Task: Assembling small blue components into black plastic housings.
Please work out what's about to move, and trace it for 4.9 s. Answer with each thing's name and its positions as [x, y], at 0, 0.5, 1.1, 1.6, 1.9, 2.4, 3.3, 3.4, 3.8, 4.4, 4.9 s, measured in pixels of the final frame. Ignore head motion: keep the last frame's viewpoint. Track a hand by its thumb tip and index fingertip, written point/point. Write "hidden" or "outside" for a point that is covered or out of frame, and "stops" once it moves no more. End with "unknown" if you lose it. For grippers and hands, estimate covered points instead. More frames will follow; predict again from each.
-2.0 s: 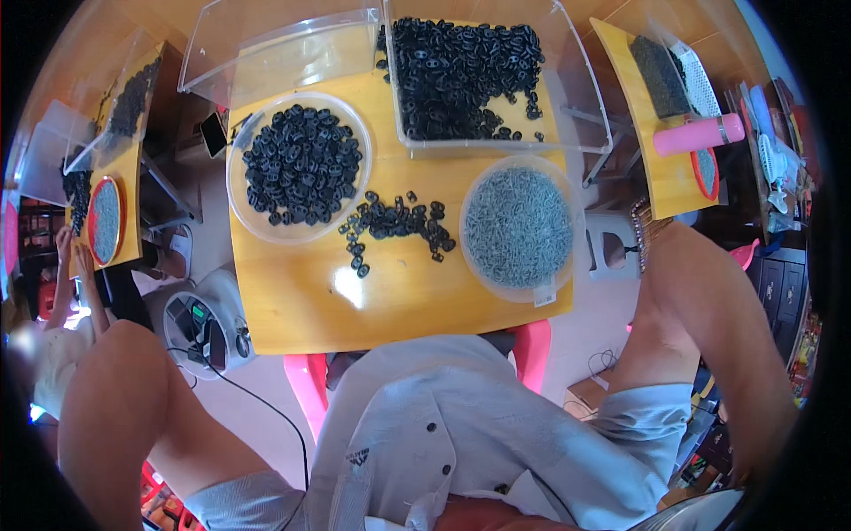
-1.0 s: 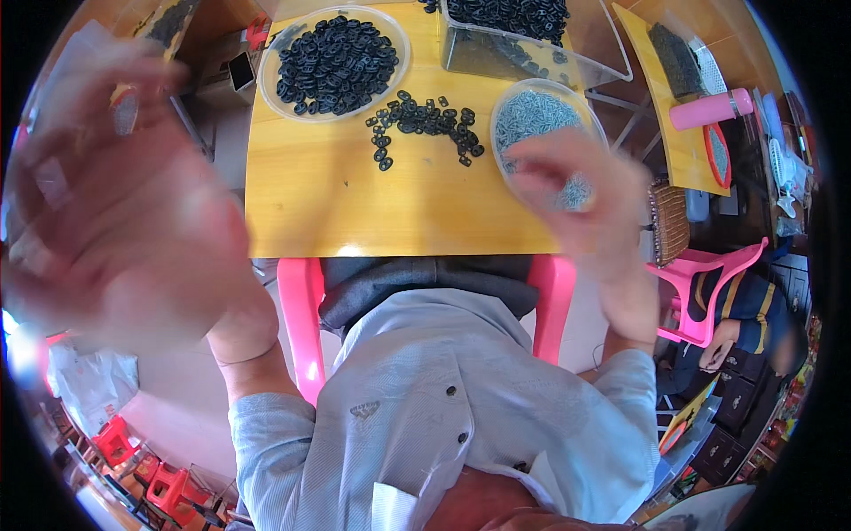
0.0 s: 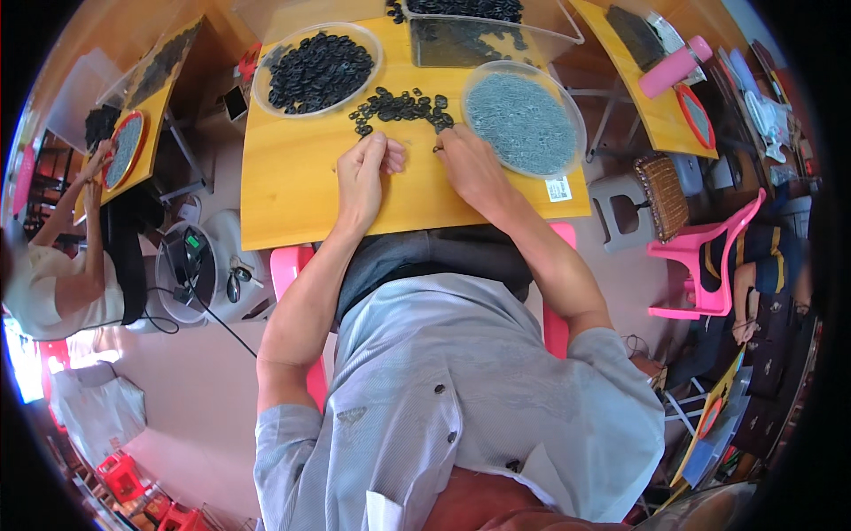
small black plastic insert: [436, 149] [427, 153] [428, 164] [422, 159] [423, 159] [424, 160] [424, 160] [426, 160] [425, 161] [426, 161] [432, 165]
tiny blue-grey spring: hidden hidden hidden hidden hidden hidden hidden hidden hidden [471, 140] [437, 166]
left hand: [378, 134]/[399, 151] [420, 160]/[422, 149] [418, 166]/[420, 160] [415, 161]/[415, 155] [417, 162]/[417, 156] [418, 163]/[419, 156] [419, 162]/[420, 157] [420, 162]/[420, 157] [420, 161]/[421, 156] [423, 163]/[422, 156] [428, 171]/[429, 163]
right hand: [442, 151]/[444, 142] [432, 155]/[435, 152] [435, 163]/[431, 166] [510, 135]/[507, 125] [503, 137]/[497, 129] [508, 135]/[504, 132] [505, 135]/[502, 135] [506, 133]/[504, 133] [512, 128]/[512, 122] [479, 146]/[482, 142] [446, 169]/[447, 164]

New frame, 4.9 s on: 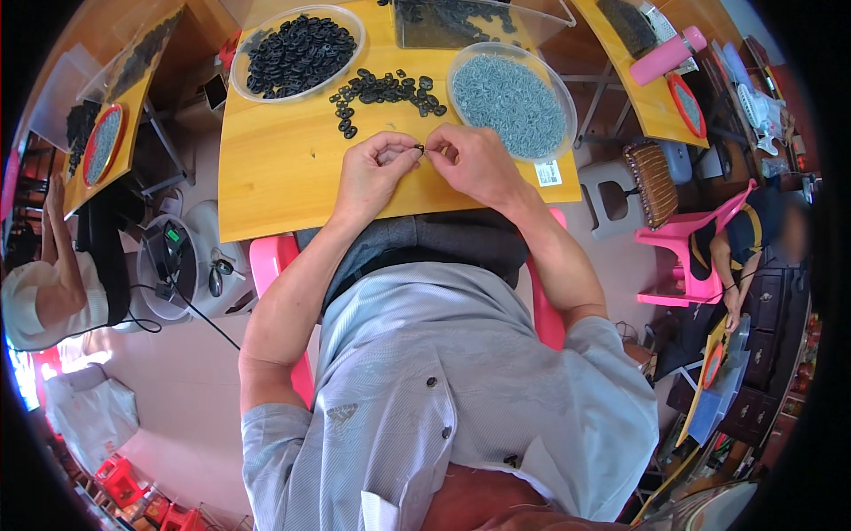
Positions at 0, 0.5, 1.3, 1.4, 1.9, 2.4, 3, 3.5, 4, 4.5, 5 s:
small black plastic insert: [419, 147] [419, 148] [415, 143] [416, 144] [358, 112] [332, 106] [353, 110] [387, 126] [386, 129] [390, 130] [405, 139]
black oval plastic housing: [440, 110] [440, 110] [440, 110] [440, 110] [440, 110] [440, 110] [411, 119] [406, 119] [402, 130] [410, 132] [419, 129]
left hand: [415, 154]/[416, 146] [415, 155]/[414, 148] [412, 147]/[411, 143] [412, 148]/[411, 143] [359, 116]/[357, 112] [331, 107]/[328, 102] [350, 113]/[348, 108] [384, 129]/[383, 125] [382, 133]/[384, 129] [385, 133]/[385, 130] [401, 143]/[401, 135]
right hand: [434, 151]/[435, 146] [431, 151]/[433, 149] [430, 146]/[429, 142] [429, 146]/[428, 144] [454, 90]/[453, 88] [427, 104]/[424, 104] [419, 110]/[416, 104] [411, 126]/[410, 114] [411, 133]/[406, 120] [411, 139]/[406, 123] [421, 134]/[414, 120]

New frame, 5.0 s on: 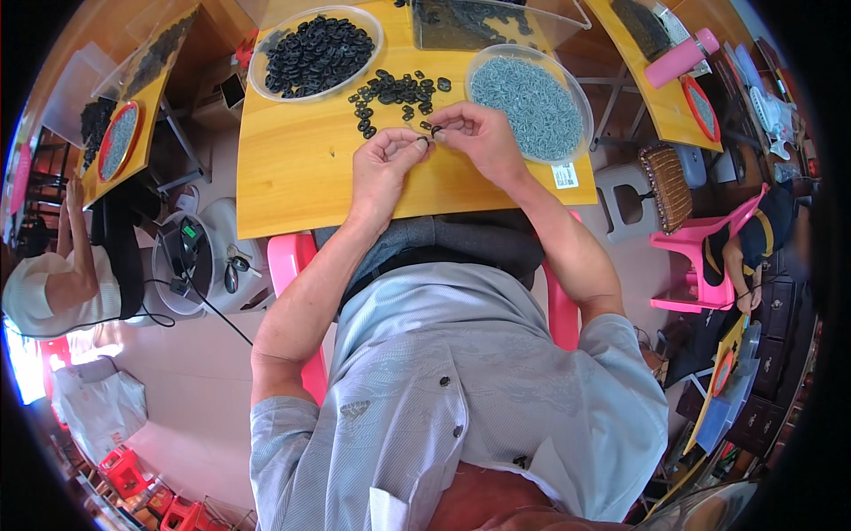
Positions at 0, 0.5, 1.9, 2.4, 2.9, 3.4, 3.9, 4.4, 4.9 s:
black oval plastic housing: [436, 130] [429, 130] [423, 134] [425, 135] [433, 154] [431, 162] [440, 153] [459, 113] [459, 113]
left hand: [419, 143]/[418, 135] [409, 138]/[408, 132] [415, 139]/[414, 134] [418, 140]/[417, 137] [434, 169]/[433, 142] [439, 173]/[433, 153] [440, 168]/[424, 156] [439, 178]/[418, 178] [408, 141]/[403, 142]
right hand: [439, 135]/[431, 121] [438, 132]/[428, 121] [432, 137]/[426, 128] [435, 138]/[428, 132] [442, 148]/[443, 138] [438, 157]/[442, 149] [444, 147]/[446, 141] [421, 90]/[420, 88] [426, 134]/[427, 130]

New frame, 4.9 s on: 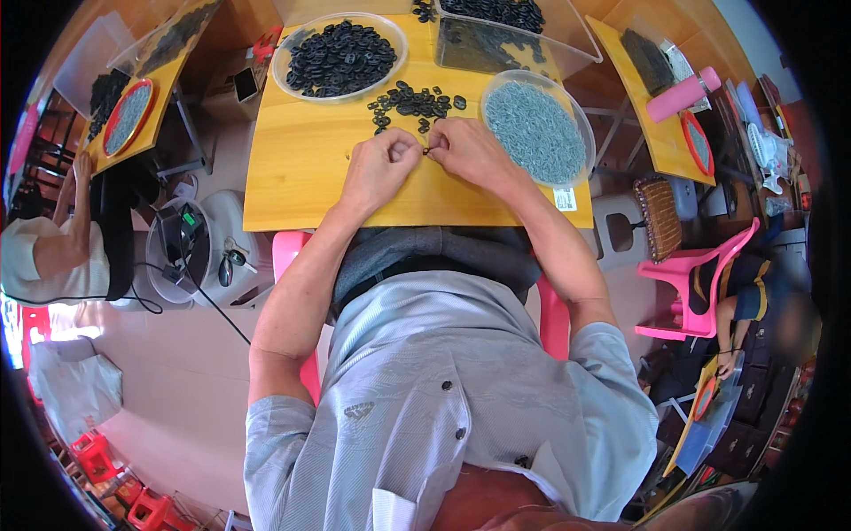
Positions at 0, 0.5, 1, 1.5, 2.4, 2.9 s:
left hand: [421, 153]/[415, 153] [414, 144]/[418, 142] stops
right hand: [439, 149]/[439, 145] [429, 146]/[429, 142] [438, 142]/[434, 132] [537, 125]/[537, 122] [535, 126]/[531, 125] [530, 121]/[526, 120]

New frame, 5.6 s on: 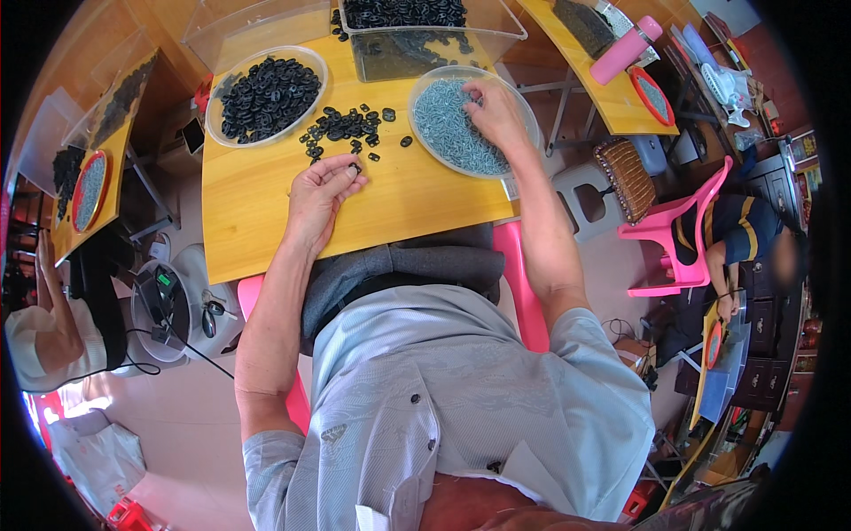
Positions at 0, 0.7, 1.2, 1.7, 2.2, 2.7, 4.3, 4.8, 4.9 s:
right hand: [464, 106]/[464, 99] [470, 103]/[466, 102] [478, 98]/[477, 96] [480, 105]/[477, 102] [467, 105]/[467, 99] [615, 468]/[668, 457] unknown

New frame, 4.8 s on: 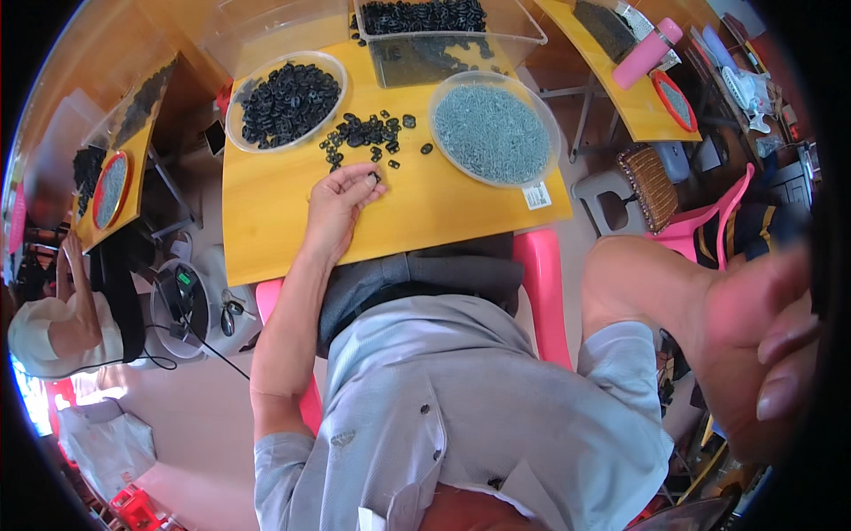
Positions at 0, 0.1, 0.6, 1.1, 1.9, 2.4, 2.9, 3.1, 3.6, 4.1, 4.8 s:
small black plastic insert: [375, 177] [374, 177] [371, 178] [374, 175] [376, 175] [378, 174] [375, 170] [357, 161] [344, 157] [376, 171] [378, 171]
tiny blue-grey spring: hidden hidden hidden hidden hidden [445, 103] [387, 152] [389, 140] [388, 157] [386, 173] [385, 173]
left hand: [371, 179]/[374, 166] [370, 180]/[374, 169] [368, 179]/[372, 166] [370, 178]/[374, 167] [374, 177]/[377, 165] [373, 176]/[376, 165] [371, 172]/[374, 161] [354, 165]/[355, 154] [340, 161]/[340, 150] [372, 173]/[374, 163] [373, 172]/[375, 162]

